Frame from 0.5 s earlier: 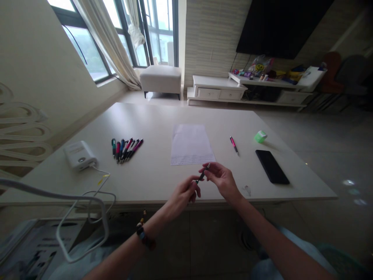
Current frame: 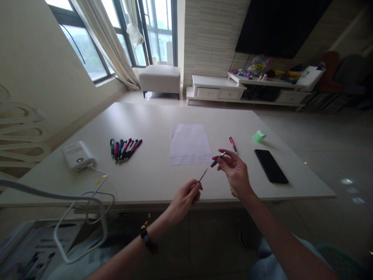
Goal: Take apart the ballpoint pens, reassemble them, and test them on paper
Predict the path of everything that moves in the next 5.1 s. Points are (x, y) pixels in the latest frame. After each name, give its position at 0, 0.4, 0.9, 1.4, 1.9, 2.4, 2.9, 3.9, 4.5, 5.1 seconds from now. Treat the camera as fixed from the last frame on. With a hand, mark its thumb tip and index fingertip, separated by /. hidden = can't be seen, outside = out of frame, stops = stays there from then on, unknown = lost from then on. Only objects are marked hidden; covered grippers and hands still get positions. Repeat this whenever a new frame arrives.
green pen barrel: hidden hidden hidden hidden hidden hidden (188, 189) (191, 176) stops
black pen grip with silver tip: (217, 161) (214, 171) (211, 172) stops
thin pen refill: (203, 176) (197, 172) (197, 172) (199, 173) (196, 172) (197, 172) (202, 169) (203, 174) stops
left hand: (200, 184)/(201, 192) (197, 181)/(198, 188) (197, 180)/(198, 188) (199, 182)/(199, 191) (197, 181)/(197, 189) (197, 181)/(198, 189) (193, 175)/(191, 177) (156, 175)/(153, 182) (165, 182)/(166, 180) (194, 172)/(187, 174)
right hand: (218, 159)/(219, 151) (210, 170)/(212, 164) (210, 169)/(211, 165) (207, 163)/(205, 166) (207, 170)/(209, 173) (196, 174)/(197, 178) (202, 172)/(202, 170) (240, 173)/(242, 179) (227, 175)/(228, 178) (204, 183)/(206, 182)

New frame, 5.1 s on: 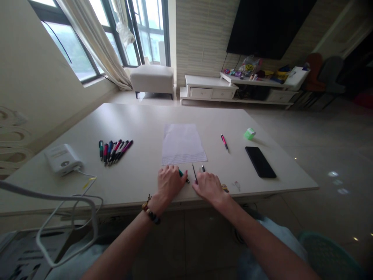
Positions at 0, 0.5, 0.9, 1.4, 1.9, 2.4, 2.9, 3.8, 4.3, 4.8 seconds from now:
green pen barrel: (183, 175) (180, 178) (181, 180) (185, 179) (183, 183) (179, 182) stops
thin pen refill: (195, 173) (191, 173) (202, 154) (197, 163) (192, 171) (182, 163) (186, 167) (191, 170) stops
left hand: (186, 172)/(179, 174) (182, 178)/(179, 181) (183, 181)/(181, 184) (185, 182)/(184, 183) (189, 181)/(192, 177) (178, 173)/(182, 176) (182, 176)/(184, 180) stops
right hand: (196, 182)/(198, 181) (196, 183)/(197, 182) (194, 165)/(194, 167) (192, 166)/(190, 168) (188, 174)/(187, 176) (200, 172)/(199, 169) (197, 162)/(198, 162) (197, 163)/(198, 158) (190, 171)/(190, 163) (199, 162)/(199, 156)

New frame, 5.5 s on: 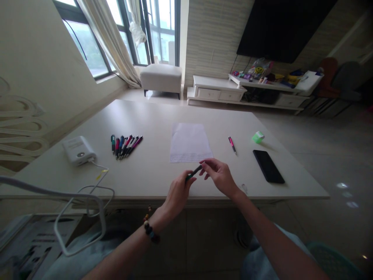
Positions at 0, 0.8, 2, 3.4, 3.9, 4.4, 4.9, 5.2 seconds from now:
green pen barrel: (188, 177) (190, 176) (191, 176) (192, 176) (184, 175) (230, 151) (240, 154) (223, 158)
black pen grip with silver tip: (198, 170) (198, 175) (199, 175) (199, 176) (182, 155) (217, 161) (229, 169) (210, 162)
white sheet of paper: (191, 143) (191, 143) (191, 143) (191, 143) (191, 143) (191, 143) (196, 151) (196, 154)
left hand: (195, 178)/(195, 175) (192, 179)/(192, 175) (193, 179)/(193, 175) (194, 179)/(194, 176) (187, 165)/(189, 168) (202, 174)/(201, 165) (202, 185)/(201, 173) (205, 196)/(203, 178)
right hand: (203, 165)/(200, 164) (203, 169)/(210, 183) (204, 170)/(209, 185) (204, 171)/(208, 186) (202, 175)/(200, 170) (229, 146)/(226, 149) (240, 143)/(239, 150) (219, 150)/(214, 158)

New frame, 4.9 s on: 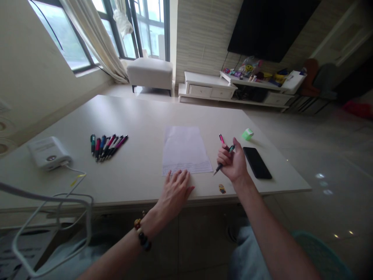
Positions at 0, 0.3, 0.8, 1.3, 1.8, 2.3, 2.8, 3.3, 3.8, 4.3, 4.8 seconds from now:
green pen barrel: (229, 152) (212, 157) (214, 159) (211, 159) (209, 151) (197, 159) (218, 138) (223, 141) stops
black pen grip with silver tip: (218, 169) (199, 163) (201, 163) (198, 164) (206, 167) (199, 172) (217, 148) (228, 148) stops
purple pen barrel: (123, 142) (123, 142) (123, 142) (123, 142) (123, 142) (123, 142) (123, 142) (123, 142) (123, 142) (123, 142) (189, 156)
black pen grip with silver tip: (114, 152) (114, 152) (114, 152) (114, 152) (114, 152) (114, 152) (114, 152) (114, 152) (114, 152) (114, 152) (181, 175)
left hand: (192, 186)/(191, 174) (194, 197)/(193, 179) (194, 200)/(193, 179) unknown
right hand: (230, 142)/(228, 149) (209, 149)/(203, 157) (199, 159)/(197, 162) (198, 161)/(197, 166) (202, 158)/(204, 149) (192, 167)/(198, 149) (216, 150)/(214, 153) (228, 148)/(228, 150) (227, 146)/(225, 147) (201, 164)/(198, 166) (182, 171)/(179, 174)

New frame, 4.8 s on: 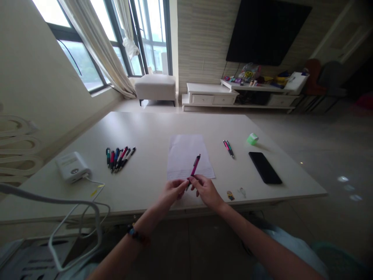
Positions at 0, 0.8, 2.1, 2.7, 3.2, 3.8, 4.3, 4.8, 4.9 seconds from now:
purple pen barrel: (196, 164) (190, 189) (190, 191) (190, 188) (189, 186) (189, 181) stops
black pen grip with silver tip: (189, 183) hidden hidden (197, 187) (196, 185) (195, 180) stops
left hand: (189, 181)/(186, 190) (181, 193)/(187, 193) (185, 192)/(188, 196) (184, 191)/(187, 194) (183, 189)/(190, 185) (184, 184)/(190, 183) (185, 185)/(189, 187) (188, 182)/(191, 187) (189, 182)/(192, 187)
right hand: (190, 178)/(187, 181) (192, 185)/(192, 199) (194, 189)/(194, 198) (193, 187)/(194, 192) (193, 184)/(195, 186) (196, 180)/(197, 182) (199, 179)/(200, 177) (199, 178)/(200, 174) (199, 176)/(201, 174)

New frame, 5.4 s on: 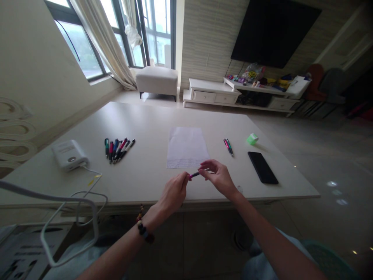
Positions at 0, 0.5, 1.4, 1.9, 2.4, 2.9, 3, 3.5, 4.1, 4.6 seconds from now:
purple pen barrel: (190, 177) (191, 177) (192, 181) hidden hidden hidden hidden hidden (179, 190) (182, 181)
black pen grip with silver tip: (196, 173) (197, 173) (204, 167) (220, 159) (205, 175) stops
left hand: (189, 177)/(191, 182) (190, 177)/(193, 181) (197, 178)/(199, 183) (198, 181)/(199, 188) (192, 179)/(193, 186) (195, 184)/(195, 192) (193, 183)/(194, 191) (193, 184)/(194, 191) (185, 174)/(183, 177) (181, 169)/(178, 170)
right hand: (199, 171)/(201, 168) (199, 172)/(201, 166) (205, 165)/(207, 158) (216, 156)/(216, 150) (204, 173)/(204, 167) (203, 162)/(203, 166) (200, 168)/(203, 173) (192, 173)/(192, 179) (192, 173)/(192, 164) (217, 163)/(216, 164)

